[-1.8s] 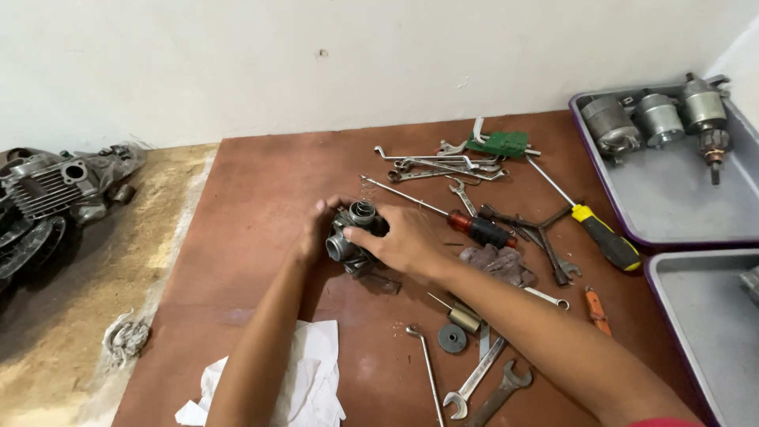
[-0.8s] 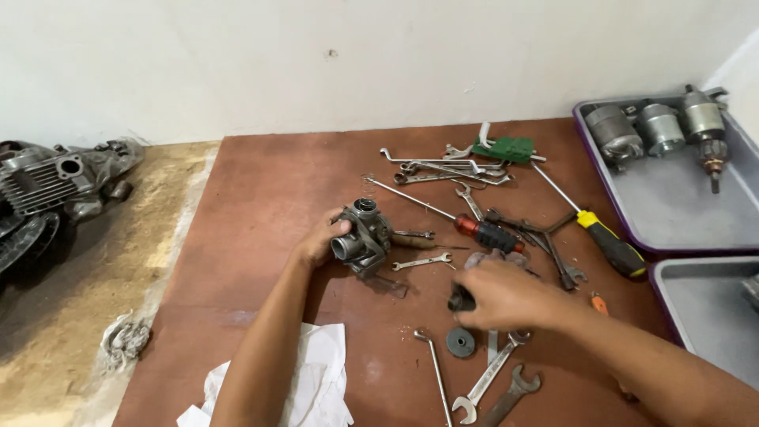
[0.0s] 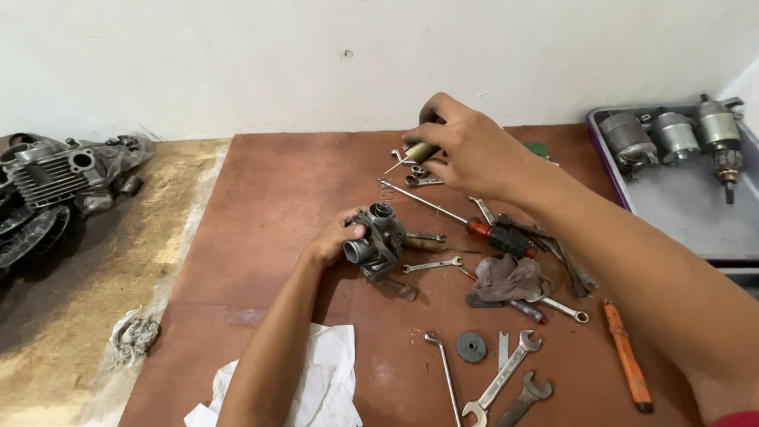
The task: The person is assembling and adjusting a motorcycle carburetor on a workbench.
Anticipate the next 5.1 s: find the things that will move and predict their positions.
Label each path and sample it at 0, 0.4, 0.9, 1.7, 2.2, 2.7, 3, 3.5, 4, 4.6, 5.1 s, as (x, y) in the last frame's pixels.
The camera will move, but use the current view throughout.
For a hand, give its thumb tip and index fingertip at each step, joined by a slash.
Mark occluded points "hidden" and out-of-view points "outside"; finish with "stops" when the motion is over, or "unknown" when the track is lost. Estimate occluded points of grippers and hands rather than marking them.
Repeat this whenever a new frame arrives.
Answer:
grey metal carburetor body: (376, 242) (377, 242) (376, 242) (378, 244) (377, 245) (378, 248) (377, 250) (375, 250) (369, 249) (359, 256) (361, 255)
brass throttle slide with needle: (421, 151) (423, 150) (420, 156) (387, 190) (383, 202) (382, 208) (383, 216) hidden hidden hidden hidden
left hand: (370, 230)/(383, 210) (370, 230)/(385, 211) (373, 229)/(385, 216) (374, 230)/(388, 215) (372, 232)/(387, 216) (370, 236)/(388, 219) (366, 238)/(383, 222) (368, 234)/(380, 224) (364, 231)/(374, 225) (342, 223)/(364, 219) (349, 233)/(374, 214)
right hand: (431, 166)/(414, 138) (434, 162)/(418, 137) (431, 165)/(410, 148) (399, 189)/(376, 176) (394, 209)/(374, 188) (394, 211)/(372, 198) (392, 227)/(372, 216) (414, 229)/(362, 210) (388, 241)/(363, 185) (370, 255)/(351, 191) (369, 261)/(361, 196)

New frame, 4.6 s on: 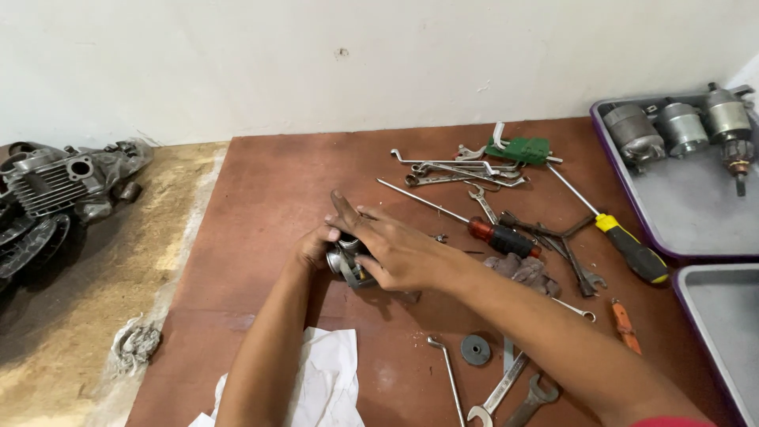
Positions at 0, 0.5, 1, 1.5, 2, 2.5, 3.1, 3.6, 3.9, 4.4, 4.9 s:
round dark grey carburetor cap: (476, 349) (476, 349) (476, 349) (476, 349) (451, 297) (351, 223) (345, 221) (334, 228) (333, 228) (331, 235) (330, 235)
left hand: (336, 224)/(358, 218) (342, 235)/(368, 214) (329, 233)/(357, 220) (327, 232)/(357, 218) (325, 231)/(355, 219) (332, 228)/(361, 207) (335, 220)/(359, 204) (350, 203)/(363, 205) (352, 204)/(364, 209) (354, 207)/(366, 211) (341, 252)/(352, 251)
right hand: (361, 257)/(339, 193) (361, 263)/(349, 198) (437, 226)/(436, 217) (487, 338)/(479, 306) (463, 312)/(440, 288) (361, 235)/(346, 217) (357, 231)/(342, 217) (346, 240)/(329, 224) (345, 240)/(328, 226) (341, 248)/(325, 231) (339, 248)/(343, 224)

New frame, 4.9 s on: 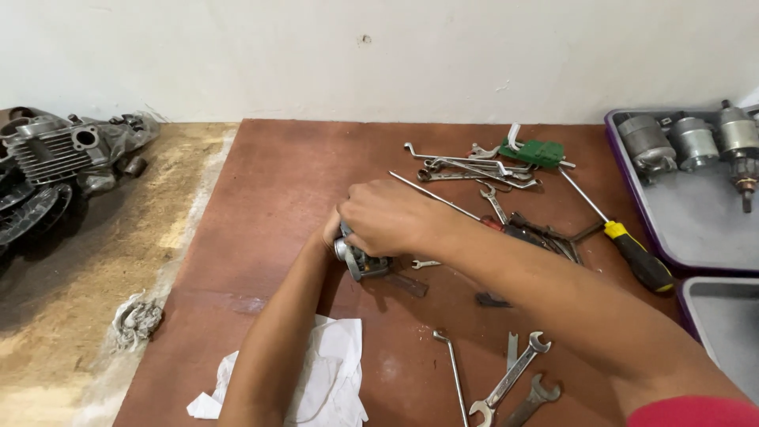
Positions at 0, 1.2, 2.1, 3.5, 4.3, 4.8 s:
grey metal carburetor body: (363, 256) (363, 254) (363, 256) (397, 234) (395, 218) (398, 219)
round dark grey carburetor cap: (347, 228) hidden (352, 226) (420, 197) (440, 196) (443, 205)
left hand: (349, 247)/(359, 247) (351, 264)/(359, 257) (360, 220)/(367, 209) (383, 245)/(390, 206) (359, 198)/(384, 195) (381, 210)/(383, 204)
right hand: (353, 242)/(359, 218) (334, 220)/(360, 218) (354, 238)/(352, 218) (405, 197)/(415, 191) (428, 185)/(426, 194) (445, 177)/(426, 195)

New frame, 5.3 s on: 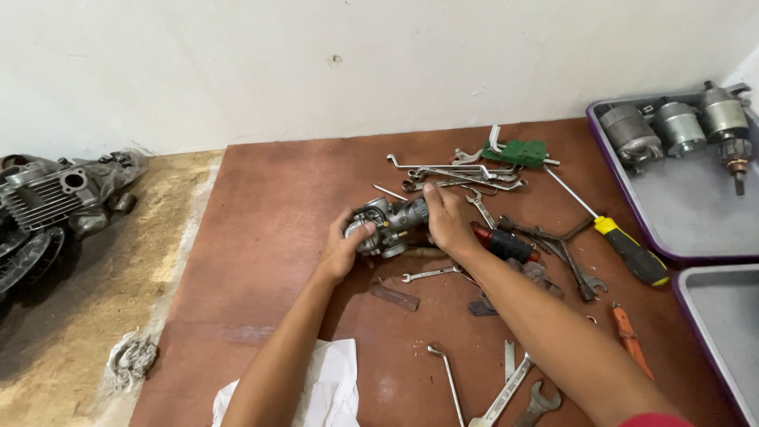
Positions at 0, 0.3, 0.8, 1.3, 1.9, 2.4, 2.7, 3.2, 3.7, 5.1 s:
left hand: (369, 225)/(368, 213) (363, 216)/(372, 221) (360, 212)/(371, 241) (378, 225)/(382, 231) (383, 229)/(374, 215) (386, 229)/(377, 218) (389, 234)/(387, 229) (374, 231)/(376, 219) (376, 228)/(374, 217) (381, 229)/(382, 231)
right hand: (432, 185)/(422, 207) (420, 209)/(416, 206) (419, 230)/(418, 210) (418, 210)/(407, 196) (419, 203)/(410, 204) (424, 211)/(409, 193) (426, 205)/(417, 188) (417, 215)/(407, 204) (420, 203)/(420, 207) (423, 204)/(410, 193)

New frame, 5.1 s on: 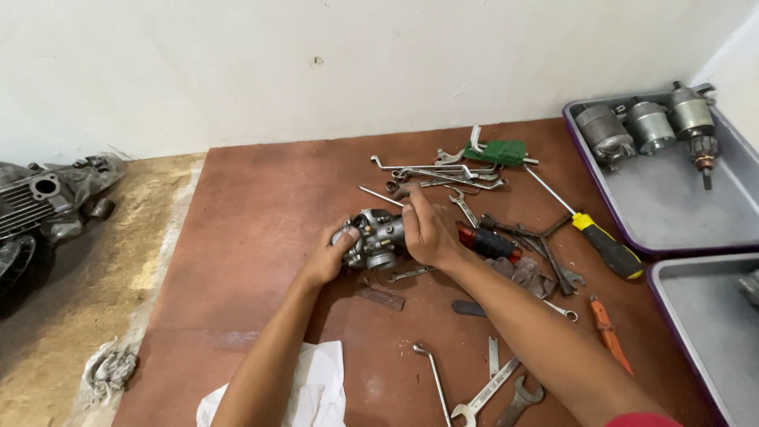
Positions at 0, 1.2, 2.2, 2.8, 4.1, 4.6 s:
grey metal carburetor body: (371, 238) (371, 248) (372, 254) (378, 254) (378, 248) (377, 240)
left hand: (365, 231)/(367, 234) (354, 225)/(376, 215) (366, 217)/(374, 230) (326, 201)/(370, 210) (333, 216)/(361, 214) (341, 224)/(362, 231)
right hand: (406, 205)/(393, 195) (411, 227)/(397, 210) (398, 223)/(403, 234) (408, 222)/(399, 222) (415, 220)/(404, 219) (415, 210)/(406, 222)

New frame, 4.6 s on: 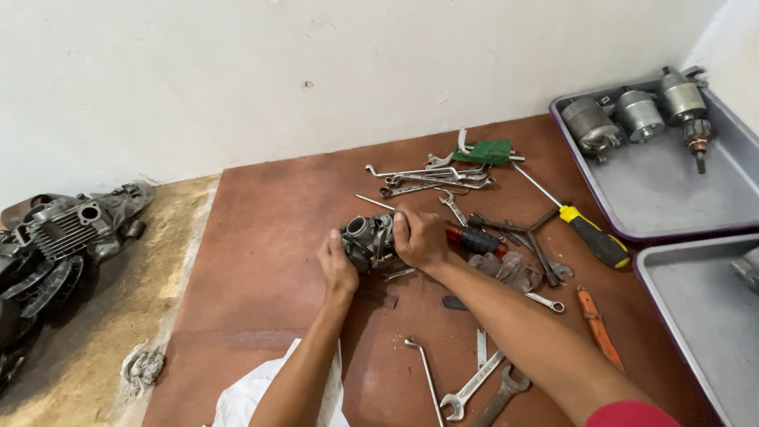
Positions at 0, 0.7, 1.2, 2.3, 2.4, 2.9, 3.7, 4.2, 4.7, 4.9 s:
grey metal carburetor body: (368, 242) (363, 238) (364, 238) (360, 241) (360, 242) (358, 241) (364, 241) (354, 236) stops
round dark grey carburetor cap: hidden hidden hidden hidden hidden (392, 236) (391, 230) (390, 225) (385, 224) (380, 222)
left hand: (335, 229)/(356, 235) (338, 243)/(346, 224) (342, 245)/(344, 220) (339, 247)/(343, 222) (338, 246)/(344, 221) (330, 237)/(341, 221) (337, 243)/(348, 223) (330, 239)/(338, 222) (328, 237)/(336, 221) (323, 236)/(332, 223)
right hand: (399, 212)/(394, 224) (394, 210)/(401, 231) (398, 209)/(398, 230) (391, 218)/(391, 240) (390, 219)/(389, 238) (393, 221)/(389, 239) (394, 216)/(397, 233) (373, 243)/(378, 206) (375, 251)/(374, 200) (374, 253)/(370, 203)

